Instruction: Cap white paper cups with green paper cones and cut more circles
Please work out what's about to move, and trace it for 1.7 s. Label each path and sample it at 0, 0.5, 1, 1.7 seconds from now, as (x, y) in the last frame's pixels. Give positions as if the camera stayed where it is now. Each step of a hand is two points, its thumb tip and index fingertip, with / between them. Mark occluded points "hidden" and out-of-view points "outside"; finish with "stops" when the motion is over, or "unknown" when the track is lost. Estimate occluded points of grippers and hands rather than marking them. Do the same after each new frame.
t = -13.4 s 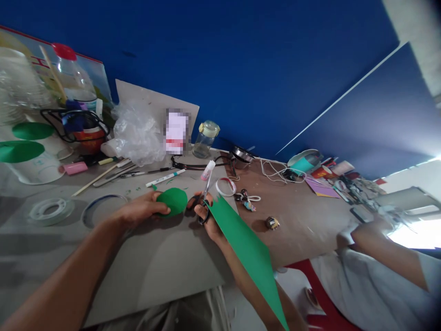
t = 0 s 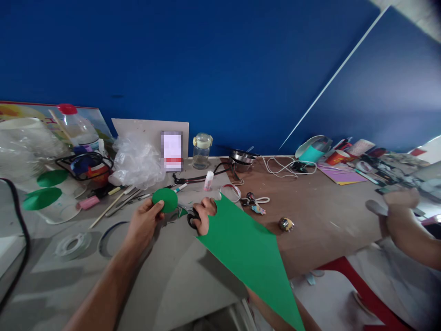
green paper circle: (165, 200) (165, 200) (184, 212) (183, 215)
left hand: (169, 201)/(165, 201) (168, 201)/(163, 202) (183, 210)/(179, 203) (150, 196)/(151, 197)

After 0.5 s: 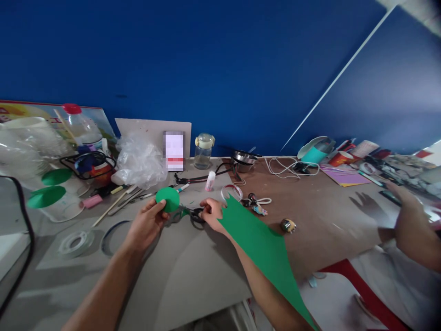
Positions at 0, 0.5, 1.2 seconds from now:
green paper circle: (167, 200) (186, 211) (185, 214)
left hand: (170, 201)/(165, 202) (185, 210)/(181, 203) (153, 196)/(154, 197)

